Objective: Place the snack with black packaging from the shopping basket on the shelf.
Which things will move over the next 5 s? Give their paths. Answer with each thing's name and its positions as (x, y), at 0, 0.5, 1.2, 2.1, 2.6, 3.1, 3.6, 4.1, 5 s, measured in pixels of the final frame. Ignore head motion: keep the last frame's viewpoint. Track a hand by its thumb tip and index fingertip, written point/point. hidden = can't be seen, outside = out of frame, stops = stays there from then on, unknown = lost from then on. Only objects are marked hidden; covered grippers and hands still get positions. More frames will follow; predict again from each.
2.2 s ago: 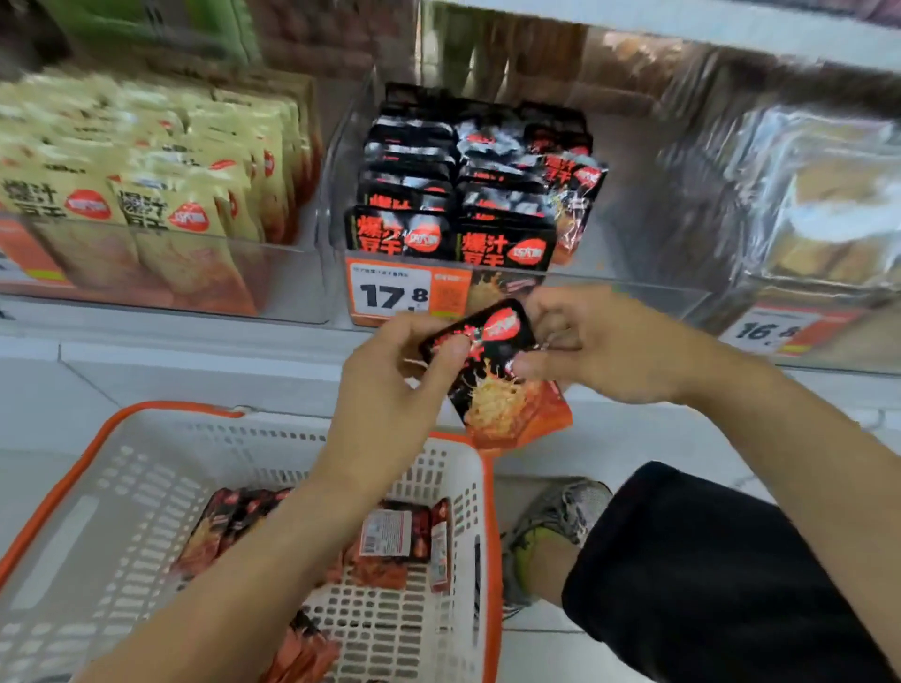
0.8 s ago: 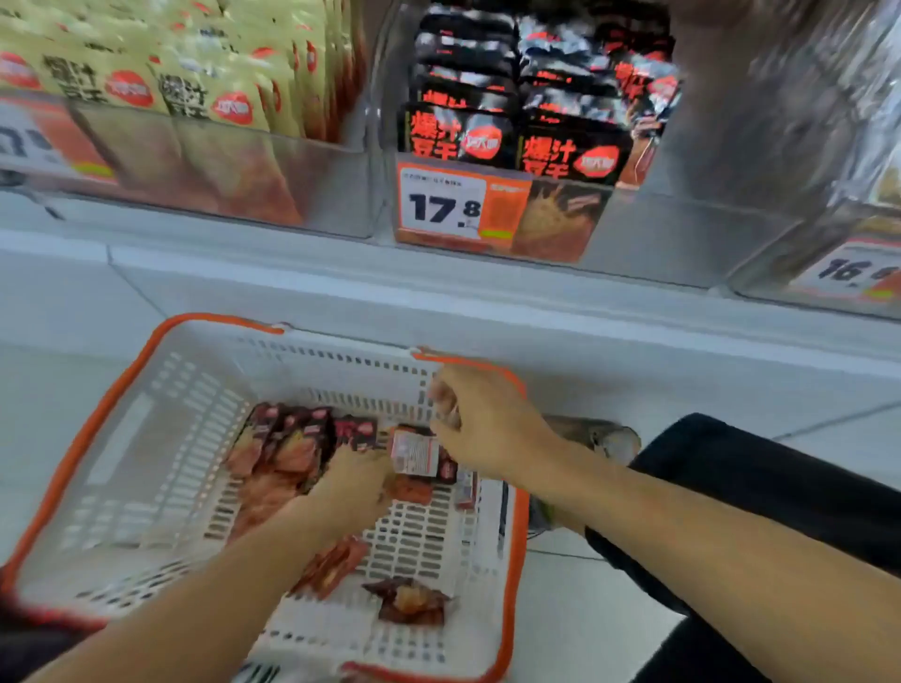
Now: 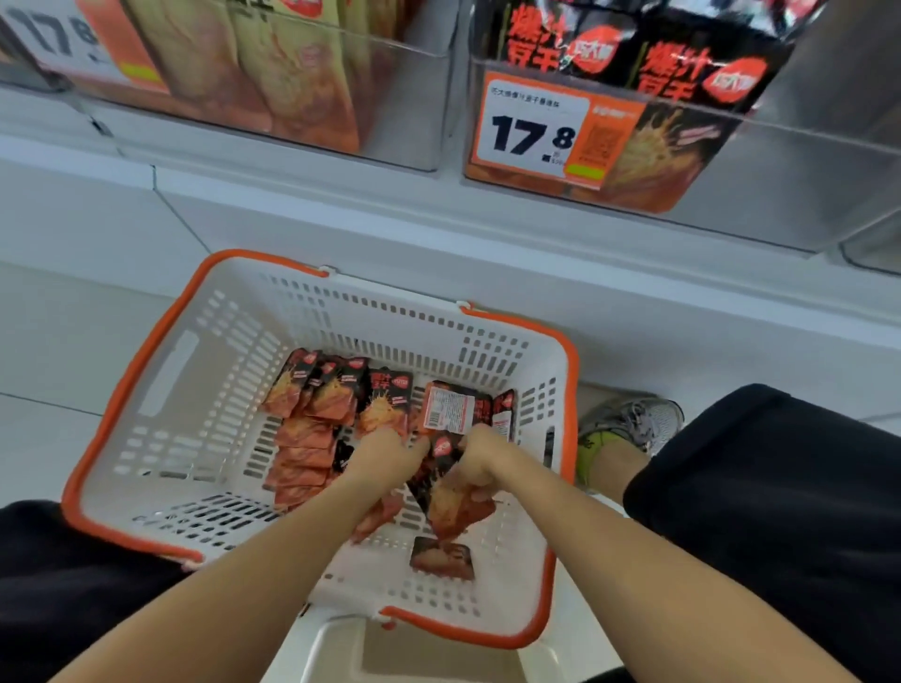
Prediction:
black and orange snack packet: (450, 493) (706, 139) (743, 69) hidden hidden (801, 50) hidden hidden hidden
black and orange snack packet: (442, 559) hidden hidden (444, 553) (432, 514) (521, 315) outside (781, 75) (740, 158)
left hand: (427, 439)/(400, 463) (589, 185)/(580, 139) (649, 112)/(632, 7) (416, 517)/(389, 523) (418, 513)/(408, 500) (499, 309)/(499, 267) (663, 106)/(649, 12) (672, 102)/outside (358, 493)/(346, 459)
right hand: (439, 488)/(461, 469) (775, 121)/(799, 105) (766, 58)/(817, 62) (435, 552)/(456, 534) (440, 518)/(456, 494) (543, 307)/(544, 272) outside (819, 51)/outside (385, 510)/(389, 496)

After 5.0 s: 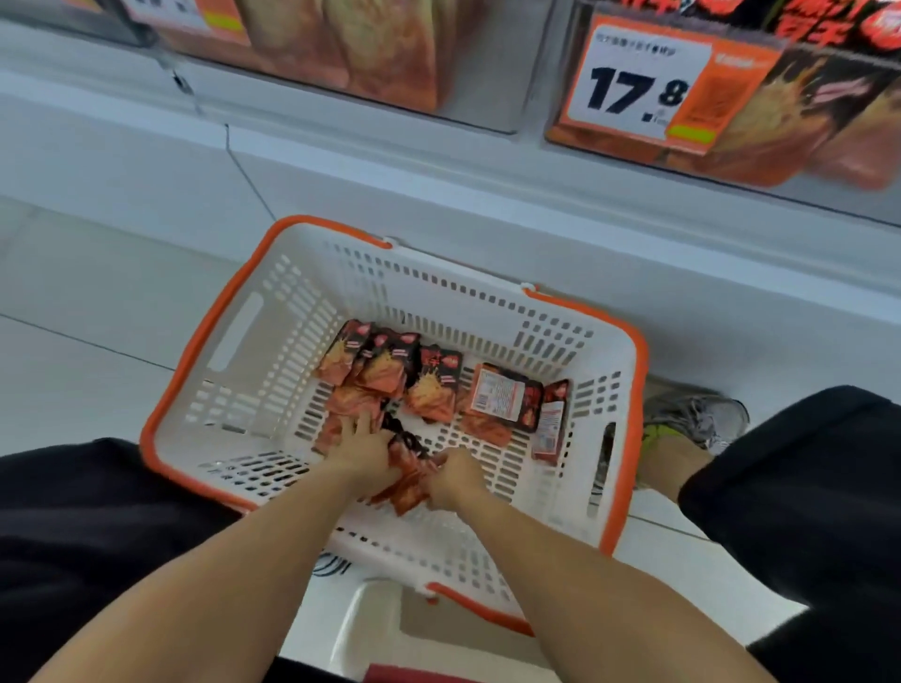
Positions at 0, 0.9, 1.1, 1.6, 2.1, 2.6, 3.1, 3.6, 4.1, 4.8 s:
black and orange snack packet: (415, 479) outside outside (897, 108) (897, 108) (897, 108) (897, 108) hidden hidden hidden
black and orange snack packet: hidden hidden hidden hidden hidden (441, 459) (711, 274) outside outside hidden
left hand: (400, 466)/(389, 432) (793, 68)/outside (760, 118)/outside (660, 147)/(690, 122) (383, 444)/(362, 416) (396, 419)/(380, 418) (673, 259)/(667, 225) (692, 206)/(771, 42) (473, 318)/(473, 322) (381, 430)/(369, 426)
right hand: (426, 486)/(429, 473) outside outside outside (434, 440)/(438, 426) (461, 462)/(454, 446) (704, 267)/(723, 169) outside (800, 174)/(796, 149) (428, 456)/(420, 459)

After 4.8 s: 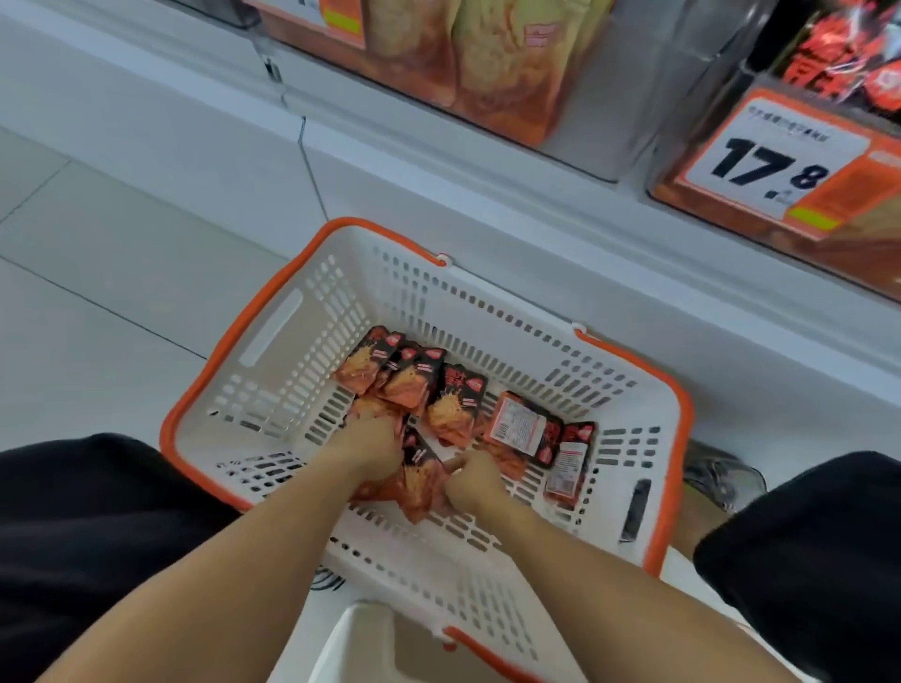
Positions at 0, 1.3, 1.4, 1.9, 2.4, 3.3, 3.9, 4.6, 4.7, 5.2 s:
black and orange snack packet: (425, 476) outside outside outside outside outside hidden hidden hidden hidden
black and orange snack packet: hidden hidden hidden hidden (396, 482) (879, 315) outside outside stops
left hand: (401, 447)/(386, 440) (833, 274)/outside (819, 285)/(898, 192) (428, 401)/(418, 394) (371, 466)/(375, 417) outside/(896, 227) (877, 238)/outside (394, 407)/(374, 359) (402, 387)/(370, 350) (424, 384)/(408, 375)
right hand: (445, 483)/(438, 485) outside outside (563, 391)/(549, 374) (405, 484)/(420, 478) outside outside (493, 440)/(487, 431) (475, 440)/(474, 438) (422, 392)/(430, 398)

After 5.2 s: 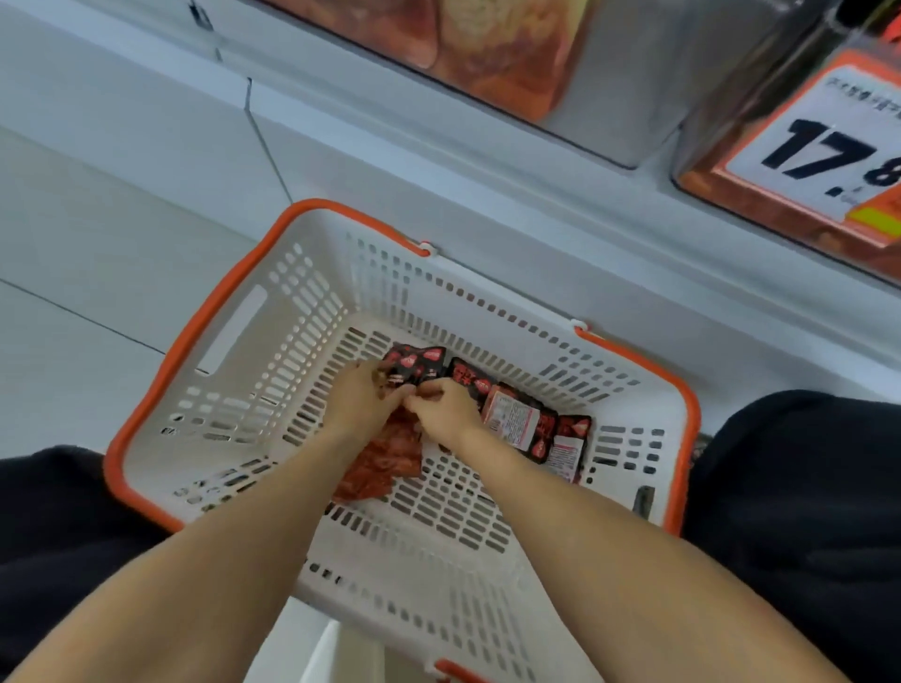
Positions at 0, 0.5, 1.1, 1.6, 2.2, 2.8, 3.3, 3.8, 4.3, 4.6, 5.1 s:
black and orange snack packet: (417, 375) (461, 396) hidden outside outside outside outside outside outside outside outside
left hand: (406, 382)/(389, 372) (455, 382)/(437, 390) outside outside outside outside outside outside outside outside outside
right hand: (404, 393)/(412, 398) (464, 412)/(466, 396) unknown

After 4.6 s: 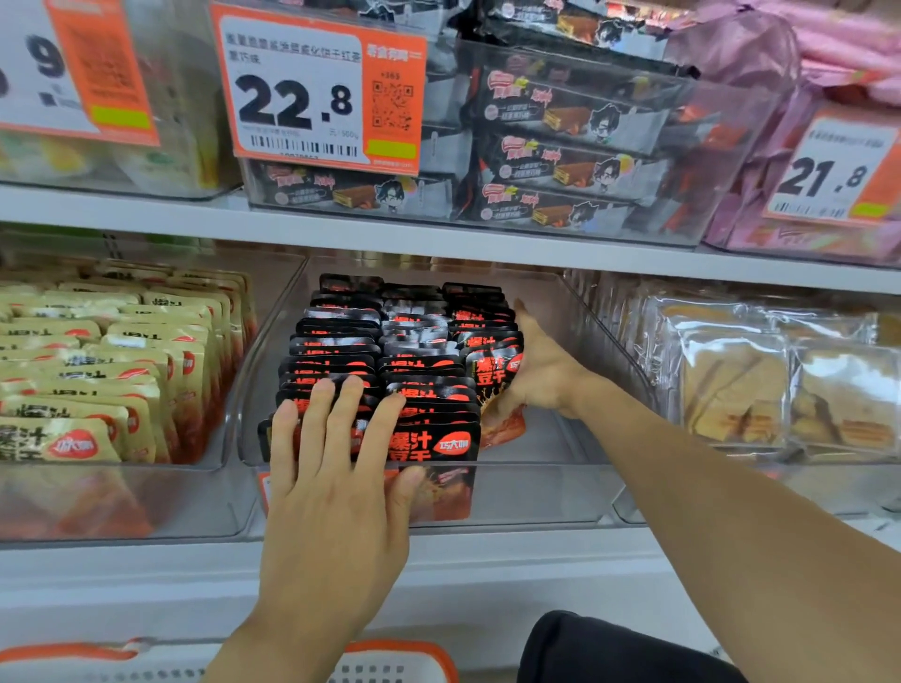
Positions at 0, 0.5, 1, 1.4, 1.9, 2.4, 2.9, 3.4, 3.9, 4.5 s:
black and orange snack packet: hidden hidden hidden hidden hidden outside outside outside (532, 397) (513, 402)
left hand: (408, 461)/(387, 403) (411, 461)/(390, 402) (413, 467)/(390, 402) (410, 475)/(390, 402) (391, 537)/(402, 504) outside outside outside (362, 494)/(351, 423) (351, 512)/(346, 428)
right hand: (475, 430)/(509, 304) (485, 417)/(493, 314) (492, 420)/(496, 323) (492, 416)/(514, 326) (521, 356)/(529, 300) outside outside outside (584, 385)/(595, 373) (528, 394)/(541, 361)

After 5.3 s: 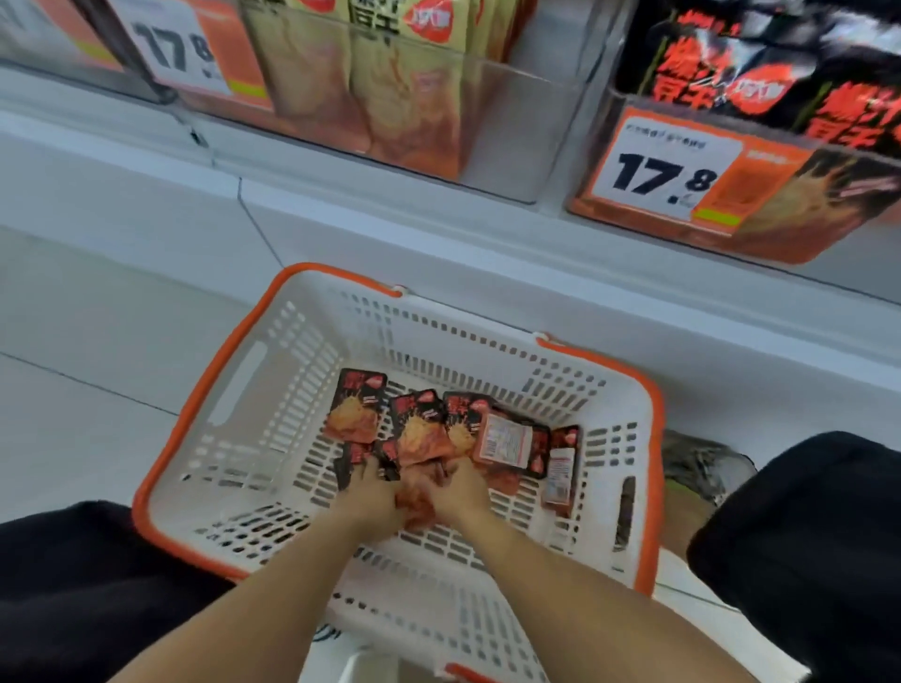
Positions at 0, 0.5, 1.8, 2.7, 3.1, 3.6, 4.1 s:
black and orange snack packet: (420, 493) (415, 503) outside outside outside outside hidden
black and orange snack packet: hidden hidden hidden (426, 499) (406, 511) (677, 437) outside
left hand: (410, 507)/(404, 481) (402, 488)/(386, 490) (816, 235)/(898, 91) (398, 490)/(376, 460) (400, 499)/(384, 479) (619, 405)/(608, 410) (805, 203)/(868, 74)
right hand: (416, 474)/(439, 474) (428, 505)/(444, 504) outside (455, 461)/(469, 466) (405, 509)/(430, 494) (643, 388)/(644, 353) outside

